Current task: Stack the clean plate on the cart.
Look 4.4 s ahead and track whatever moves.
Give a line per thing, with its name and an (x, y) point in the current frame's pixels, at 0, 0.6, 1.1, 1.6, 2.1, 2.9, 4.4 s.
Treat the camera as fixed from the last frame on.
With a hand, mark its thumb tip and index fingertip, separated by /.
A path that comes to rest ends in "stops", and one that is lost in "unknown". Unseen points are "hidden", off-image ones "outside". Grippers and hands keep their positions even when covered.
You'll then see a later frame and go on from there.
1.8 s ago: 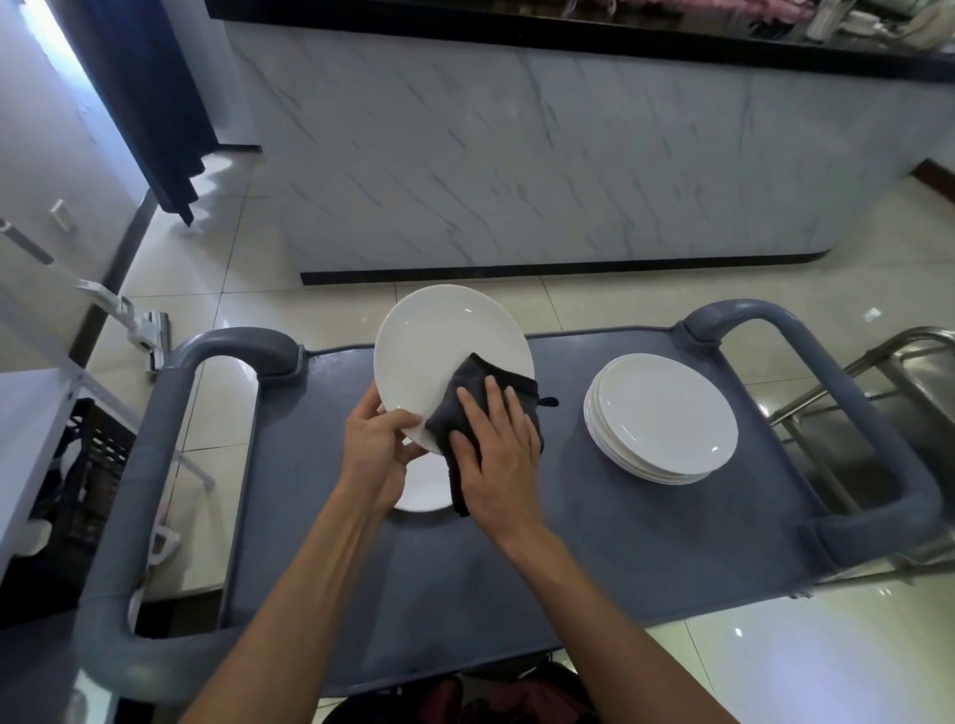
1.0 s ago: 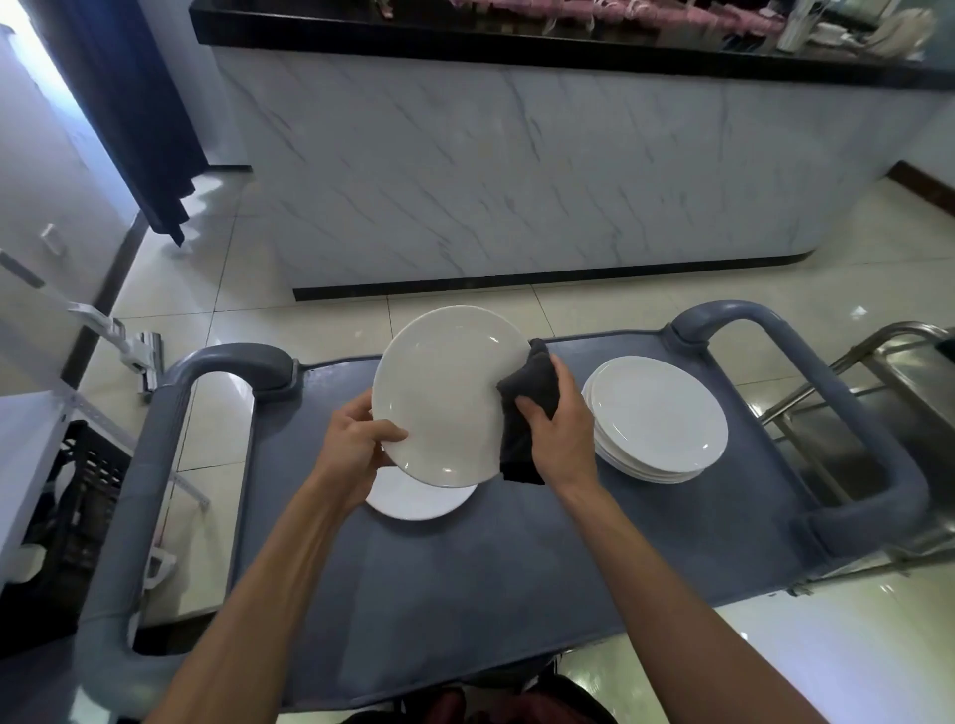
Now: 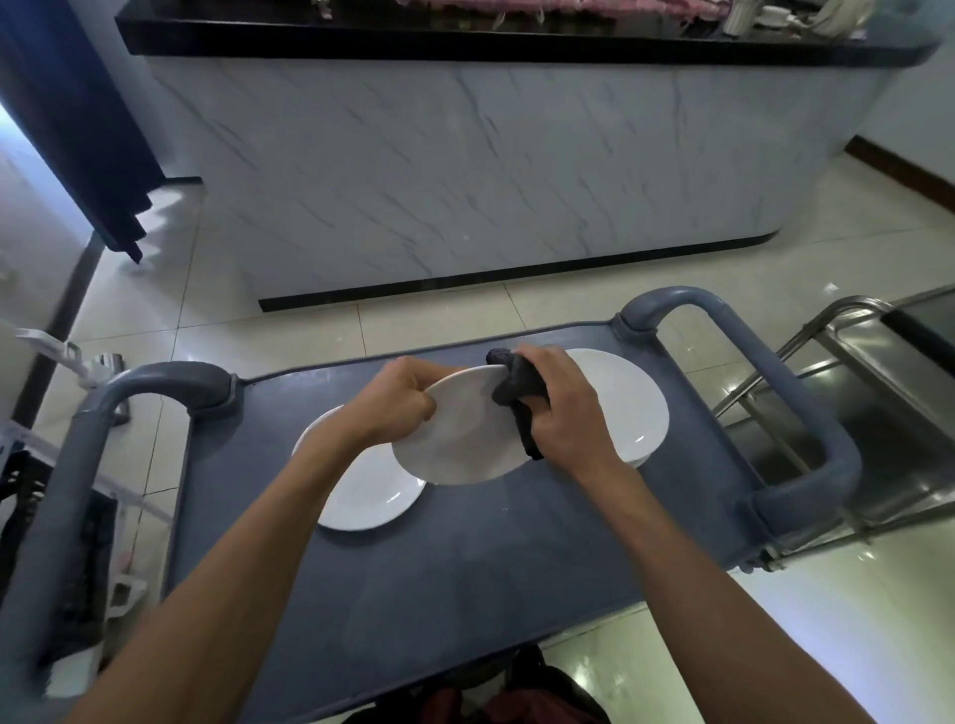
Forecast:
white round plate: (464, 425) (497, 387) (473, 394) (467, 399) (466, 397) (479, 389) (415, 390)
dark gray cloth: (519, 391) (533, 367) (534, 410) (516, 409) (515, 417) (505, 354) (426, 356)
left hand: (418, 411)/(480, 382) (428, 378)/(462, 416) (440, 413)/(445, 404) (449, 429)/(452, 412) (448, 439)/(446, 416) (457, 426)/(447, 404) (384, 410)/(390, 385)
right hand: (524, 395)/(516, 354) (548, 372)/(543, 339) (532, 420)/(520, 391) (513, 410)/(520, 366) (502, 435)/(486, 391) (510, 343)/(505, 311) (420, 361)/(413, 324)

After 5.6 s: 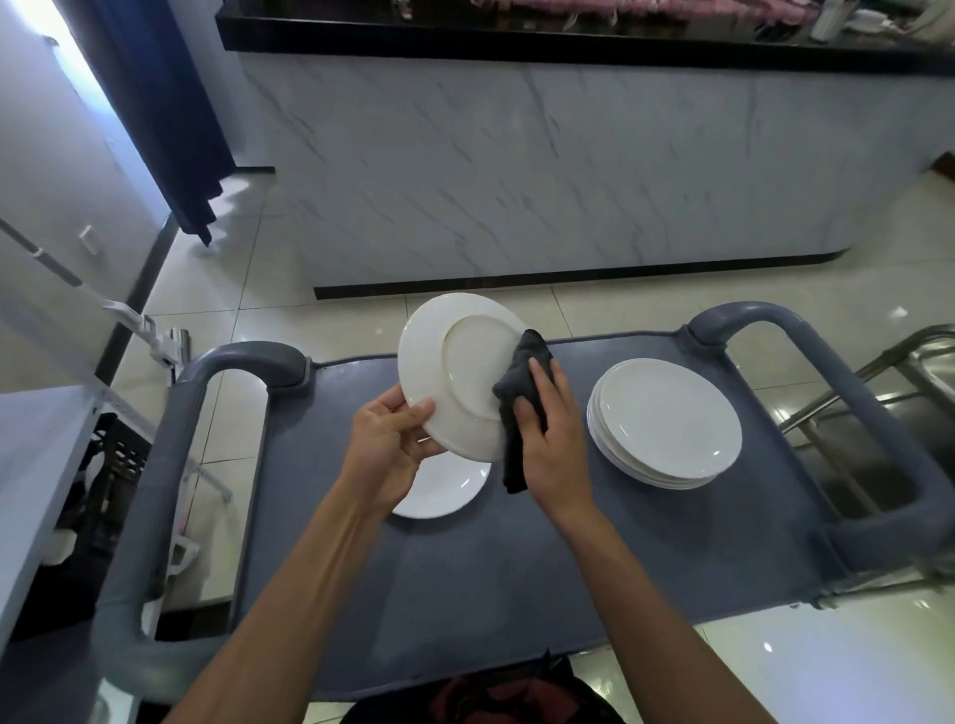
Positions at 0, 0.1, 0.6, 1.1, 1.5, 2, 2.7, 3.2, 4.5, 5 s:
white round plate: (469, 376) (473, 379) (486, 403) (500, 438) (495, 433) (521, 417) (638, 335) (679, 376) (676, 410) (661, 411)
dark gray cloth: (521, 397) (532, 391) (541, 366) (483, 371) (486, 373) (564, 371) (736, 350) (803, 384) (813, 408) (714, 385)
left hand: (434, 406)/(443, 384) (435, 408)/(445, 386) (445, 432)/(452, 407) (457, 441)/(468, 425) (455, 435)/(470, 414) (488, 427)/(491, 407) (611, 351)/(623, 344) (661, 426)/(684, 402) (668, 496)/(692, 471) (600, 449)/(593, 458)
right hand: (522, 398)/(533, 360) (533, 386)/(546, 350) (541, 359)/(551, 325) (460, 386)/(457, 343) (471, 390)/(473, 334) (574, 383)/(572, 336) (737, 354)/(751, 308) (803, 386)/(820, 345) (817, 407)/(836, 363) (717, 395)/(730, 349)

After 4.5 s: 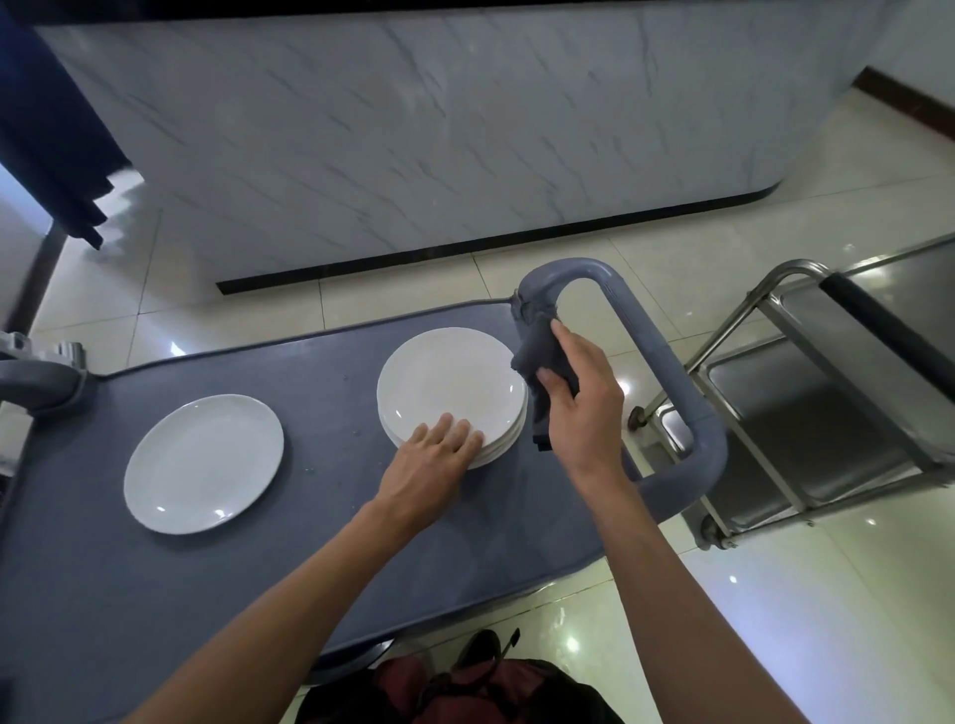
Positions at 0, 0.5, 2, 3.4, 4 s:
white round plate: (451, 387) (422, 393) stops
white round plate: (204, 463) (204, 463) (217, 458) (233, 438) (201, 397)
dark gray cloth: (542, 373) (426, 362) (208, 456) (193, 376) (231, 395)
left hand: (441, 478)/(465, 449) (355, 440)/(349, 450) (142, 495)/(137, 474) (135, 489)/(161, 444) (122, 465)/(134, 422)
right hand: (547, 371)/(559, 322) (432, 372)/(437, 321) (208, 487)/(199, 445) (172, 398)/(163, 354) (212, 420)/(208, 372)

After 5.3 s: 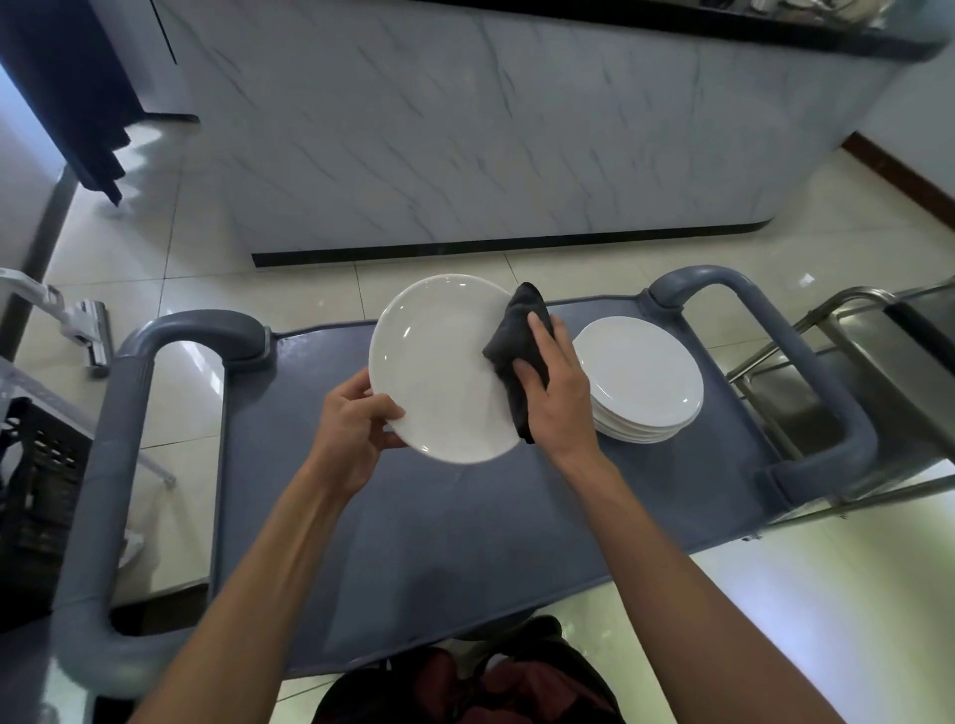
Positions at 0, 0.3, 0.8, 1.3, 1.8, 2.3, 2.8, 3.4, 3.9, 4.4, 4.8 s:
white round plate: (455, 369) (457, 375) (466, 405) (477, 410) (444, 376) (445, 329) (466, 311) (455, 324) (440, 359) (447, 407) (474, 398)
dark gray cloth: (518, 349) (514, 337) (474, 323) (431, 342) (472, 310) (493, 342) (491, 354) (516, 350) (514, 362) (484, 358) (514, 369)
left hand: (399, 419)/(410, 382) (395, 420)/(413, 383) (397, 430)/(422, 388) (410, 434)/(429, 393) (388, 421)/(403, 374) (409, 389)/(408, 346) (430, 368)/(430, 324) (407, 386)/(413, 353) (377, 397)/(396, 366) (400, 395)/(454, 365) (428, 389)/(473, 367)
right hand: (520, 362)/(533, 315) (520, 349)/(528, 299) (484, 338)/(463, 289) (430, 372)/(390, 329) (477, 326)/(470, 278) (494, 368)/(495, 327) (471, 373)/(466, 333) (509, 360)/(539, 316) (507, 370)/(526, 305) (494, 368)/(479, 315) (520, 381)/(515, 336)

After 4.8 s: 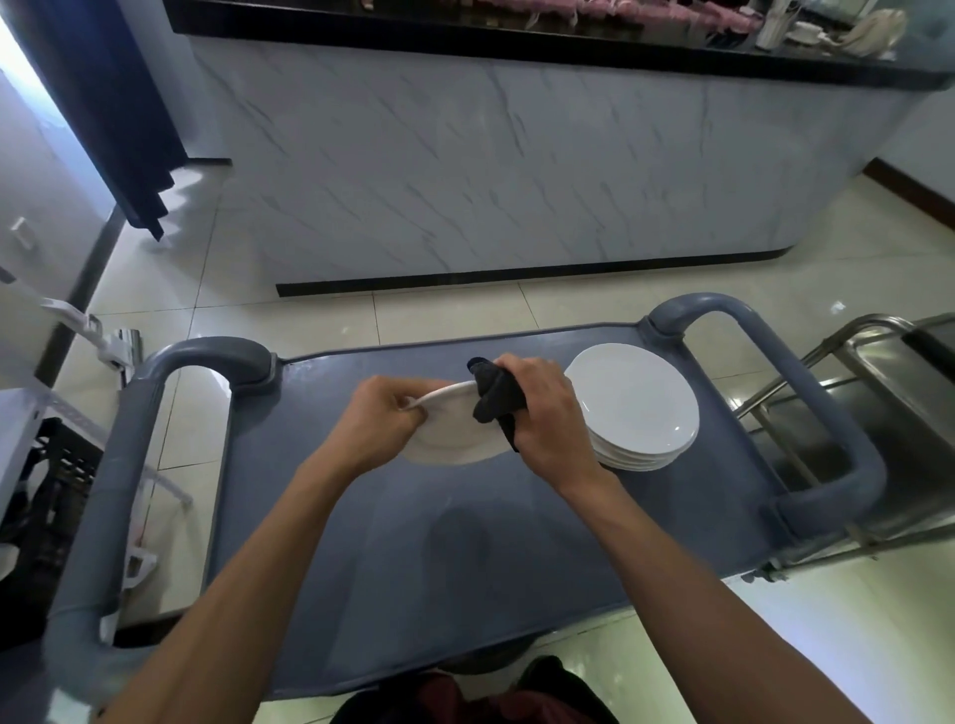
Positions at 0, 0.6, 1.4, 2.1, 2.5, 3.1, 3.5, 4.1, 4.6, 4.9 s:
white round plate: (460, 422) (504, 414) (505, 431) (514, 431) (531, 428) (564, 458) (558, 473) (575, 461) (561, 443) (556, 428)
dark gray cloth: (498, 394) (542, 410) (562, 450) (560, 456) (587, 415) (555, 392) (541, 421) (576, 418) (594, 452) (597, 453)
left hand: (416, 413)/(458, 392) (462, 403)/(474, 421) (488, 458)/(486, 441) (495, 472)/(497, 452) (508, 476)/(501, 450) (541, 486)/(535, 464) (539, 492)/(529, 472) (559, 491)/(547, 469) (544, 474)/(544, 451) (533, 466)/(536, 444)
right hand: (506, 407)/(499, 362) (552, 416)/(549, 387) (562, 452)/(571, 406) (569, 463)/(566, 418) (594, 408)/(585, 371) (561, 391)/(543, 351) (541, 445)/(513, 407) (582, 433)/(564, 390) (588, 478)/(573, 433) (587, 491)/(578, 438)

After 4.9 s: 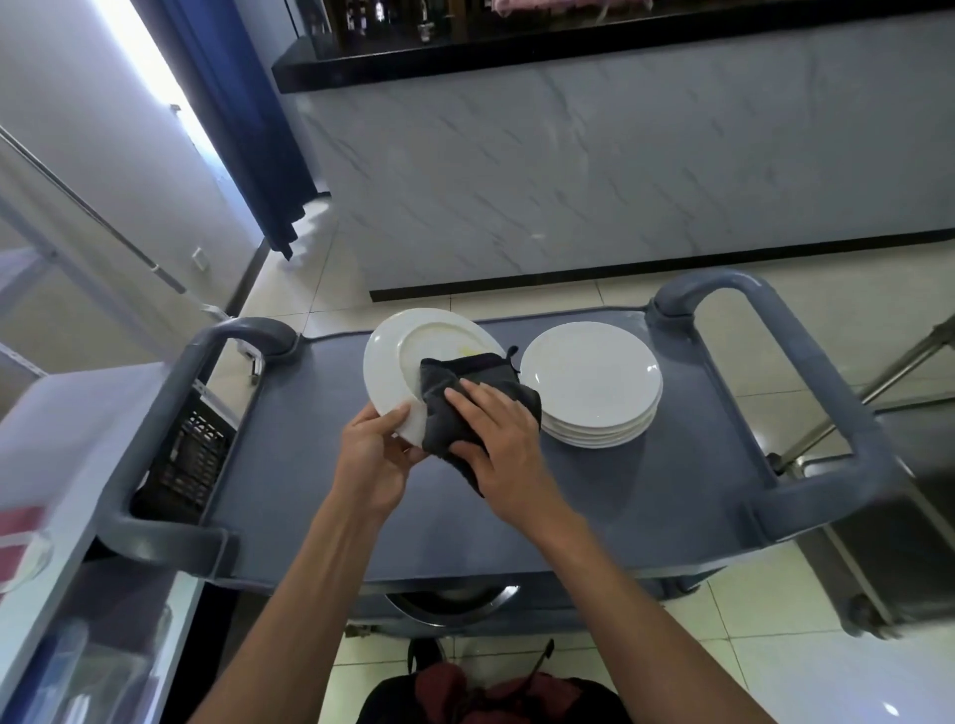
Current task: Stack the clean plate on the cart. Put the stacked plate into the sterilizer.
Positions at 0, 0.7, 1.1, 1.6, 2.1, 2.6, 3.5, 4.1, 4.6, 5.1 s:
white round plate: (439, 379) (425, 378) (451, 413) (472, 375) (563, 311) (583, 351) (592, 374) (608, 381) stops
dark gray cloth: (472, 403) (477, 369) (493, 343) (546, 327) (663, 361) (727, 421) (652, 462) (468, 450) (371, 418) (384, 437)
left hand: (410, 410)/(418, 392) (380, 411)/(396, 391) (404, 440)/(417, 424) (434, 380)/(442, 363) (517, 336)/(530, 349) (567, 384)/(599, 369) (570, 421)/(564, 425) (406, 434)/(417, 418) (321, 430)/(331, 414) (386, 382)/(394, 370)
right hand: (457, 437)/(453, 388) (497, 385)/(486, 340) (508, 350)/(503, 309) (559, 334)/(559, 286) (669, 365)/(683, 317) (732, 420)/(753, 375) (659, 470)/(669, 430) (486, 460)/(480, 422) (372, 431)/(368, 401) (442, 370)/(444, 341)

